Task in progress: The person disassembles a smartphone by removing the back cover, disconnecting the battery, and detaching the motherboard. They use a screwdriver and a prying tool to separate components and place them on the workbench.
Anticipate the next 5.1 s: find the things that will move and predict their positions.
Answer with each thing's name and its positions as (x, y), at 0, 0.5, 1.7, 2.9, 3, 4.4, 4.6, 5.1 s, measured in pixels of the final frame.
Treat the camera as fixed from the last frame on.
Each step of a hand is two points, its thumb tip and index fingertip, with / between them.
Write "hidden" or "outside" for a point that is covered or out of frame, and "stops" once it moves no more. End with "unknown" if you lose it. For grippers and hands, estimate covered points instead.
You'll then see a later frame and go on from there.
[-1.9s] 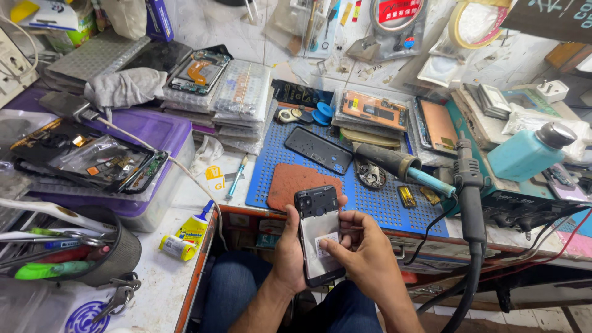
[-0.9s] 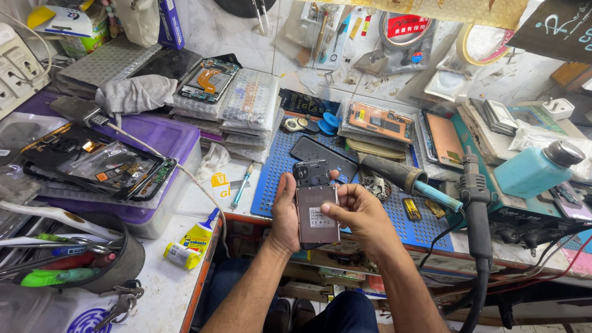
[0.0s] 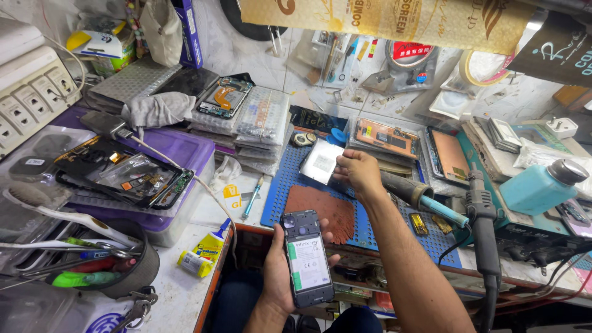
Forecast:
Infinix smartphone: (307, 258) (310, 259) (316, 266) (316, 270) (316, 270) (306, 268) stops
silver metal plate with label: (322, 162) (352, 144) (316, 201) stops
black plastic motherboard cover: (301, 225) (304, 225) (311, 230) (312, 235) (312, 234) (301, 235) stops
small black speaker cover: (314, 296) (316, 297) (323, 307) (323, 311) (323, 311) (313, 308) (311, 304) hidden
left hand: (274, 224)/(313, 216) (277, 225)/(318, 218) (283, 228)/(323, 222) (285, 233)/(323, 226) (285, 233)/(322, 226) (274, 235)/(314, 227) stops
right hand: (339, 157)/(340, 154) (361, 135)/(355, 125) (543, 249)/(556, 246) (521, 236)/(540, 239) (522, 236)/(540, 238) (326, 176)/(325, 171) (323, 176)/(321, 172) (313, 165)/(312, 160)

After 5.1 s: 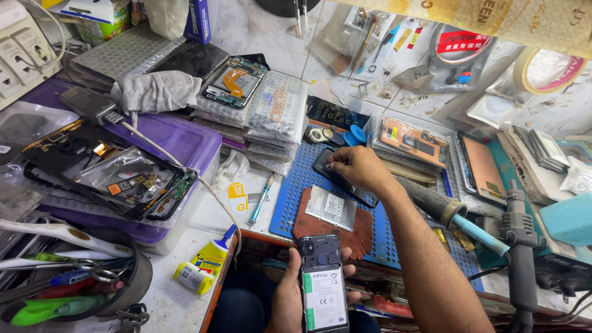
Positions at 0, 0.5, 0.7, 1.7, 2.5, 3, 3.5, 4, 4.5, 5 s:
Infinix smartphone: (324, 289) (323, 288) (325, 289) (324, 290) (326, 292) (322, 294) (341, 310) (341, 327) (344, 332) outside
black plastic motherboard cover: (320, 251) (319, 250) (322, 251) (321, 251) (322, 253) (319, 254) (338, 266) (340, 284) (342, 288) (343, 291)
left hand: (289, 251)/(333, 242) (289, 250)/(333, 242) (292, 251)/(334, 242) (291, 250)/(334, 243) (292, 252)/(335, 245) (289, 254)/(334, 246) (304, 263)/(353, 258) (304, 279)/(357, 275) (303, 283)/(359, 280) (305, 287)/(357, 282)
right hand: (332, 167)/(331, 160) (337, 165)/(349, 153) (343, 166)/(357, 153) (352, 166)/(364, 156) (366, 167)/(378, 155) (344, 161)/(360, 147) (399, 324)/(416, 316) outside/(402, 328) outside outside

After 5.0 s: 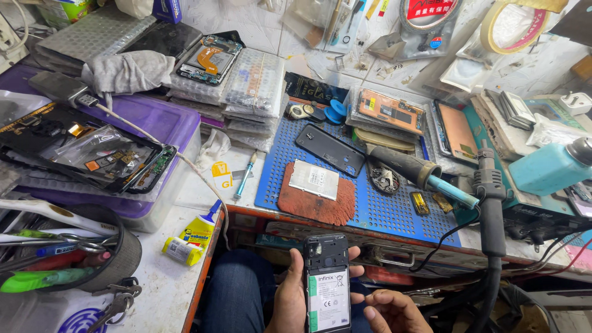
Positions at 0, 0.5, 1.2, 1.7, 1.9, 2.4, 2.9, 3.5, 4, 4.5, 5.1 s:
Infinix smartphone: (328, 290) (327, 288) (328, 265) (334, 272) (335, 273) (335, 268) (326, 238) (325, 241) (320, 253) (320, 273) (311, 276)
black plastic motherboard cover: (327, 252) (325, 251) hidden hidden hidden hidden hidden hidden (316, 221) (312, 238) (295, 242)
left hand: (290, 251)/(339, 242) (291, 251)/(339, 243) (344, 295)/(319, 230) (351, 307)/(325, 234) (352, 309)/(325, 236) (356, 302)/(326, 230) (353, 264)/(321, 199) (352, 266)/(323, 202) (306, 237)/(325, 205) (326, 248)/(325, 230) (312, 245)/(306, 221)
right hand: (371, 309)/(378, 296) (366, 300)/(373, 284) (347, 282)/(345, 248) (355, 291)/(349, 257) (355, 295)/(348, 260) (357, 285)/(349, 254) (351, 250)/(343, 224) (352, 250)/(343, 229) (344, 251)/(349, 215) (300, 193)/(290, 183) (243, 216)/(233, 188)

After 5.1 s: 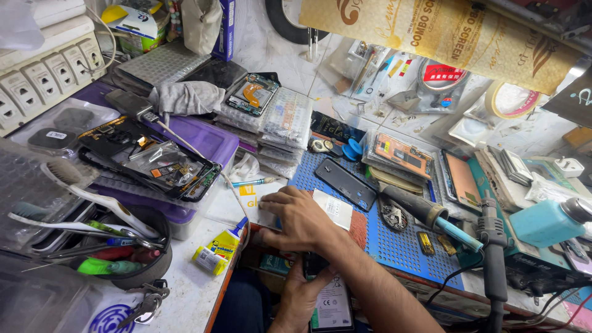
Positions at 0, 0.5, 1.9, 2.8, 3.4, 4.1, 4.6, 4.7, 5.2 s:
Infinix smartphone: (329, 298) (328, 296) (343, 291) (350, 300) (353, 301) (345, 302) (345, 305) (345, 305) (341, 299)
black plastic motherboard cover: (316, 264) hidden hidden hidden hidden (350, 267) (354, 268) (354, 268) (372, 242)
thin metal prying blade: hidden hidden (369, 285) (369, 284) (371, 284) (396, 245) stops
left hand: (333, 268)/(327, 245) (345, 284)/(321, 237) (375, 315)/(340, 258) (374, 318)/(351, 264) (378, 322)/(358, 264) (354, 294)/(336, 254) (345, 307)/(359, 270) (344, 307)/(358, 273) (305, 247)/(359, 260)
right hand: (272, 233)/(264, 207) (280, 221)/(281, 213) (373, 296)/(378, 284) (376, 292)/(376, 279) (377, 293)/(378, 280) (393, 242)/(394, 232) (364, 290)/(365, 238) (365, 289)/(367, 238) (376, 259)/(389, 220)

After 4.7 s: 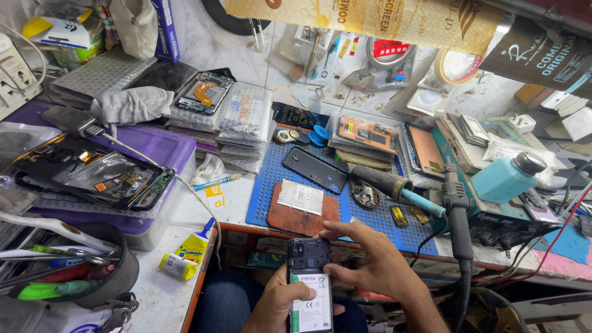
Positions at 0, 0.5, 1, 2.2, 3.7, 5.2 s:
Infinix smartphone: (310, 290) (308, 285) (302, 279) (309, 269) (298, 271) (297, 273)
black plastic motherboard cover: (309, 253) (322, 224) (318, 167) (308, 168) stops
small black speaker cover: hidden hidden hidden (314, 313) (305, 304) (304, 305)
left hand: (310, 292)/(323, 257) (266, 240)/(322, 244) (268, 239)/(311, 238) (266, 249)/(317, 238) (271, 247)/(306, 245) (274, 248)/(307, 250)
right hand: (327, 272)/(324, 222) (336, 240)/(343, 201) (320, 174)/(332, 155) (333, 313)/(330, 287) (334, 316)/(326, 268) (325, 320)/(329, 301)

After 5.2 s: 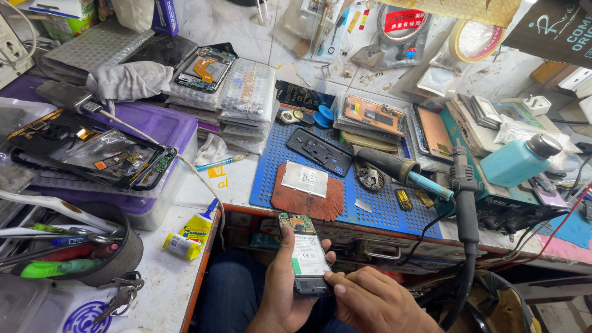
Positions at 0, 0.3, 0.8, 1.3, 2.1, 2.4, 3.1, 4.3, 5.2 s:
Infinix smartphone: (304, 254) (305, 255) (308, 258) (309, 261) (305, 254) (302, 251) (303, 254) (314, 257) (334, 273)
silver metal plate with label: (304, 179) (304, 179) (304, 179) (304, 179) (304, 179) (304, 179) (302, 177) (325, 153) (325, 153)
small black speaker cover: (311, 286) (311, 287) (317, 293) (320, 297) (350, 165) (340, 155) (337, 156) hidden hidden
left hand: (281, 230)/(313, 232) (283, 231)/(315, 233) (279, 234)/(313, 231) (276, 240)/(313, 231) (268, 236)/(310, 223) (267, 235)/(307, 222) (271, 236)/(309, 223) (270, 239)/(323, 226) (301, 253)/(345, 246)
right hand: (332, 301)/(337, 283) (334, 303)/(338, 286) (336, 309)/(334, 269) (341, 312)/(337, 265) (357, 180)/(370, 159) (330, 156)/(340, 137) (312, 198)/(318, 167) (363, 225)/(365, 207) (340, 262)/(340, 249)

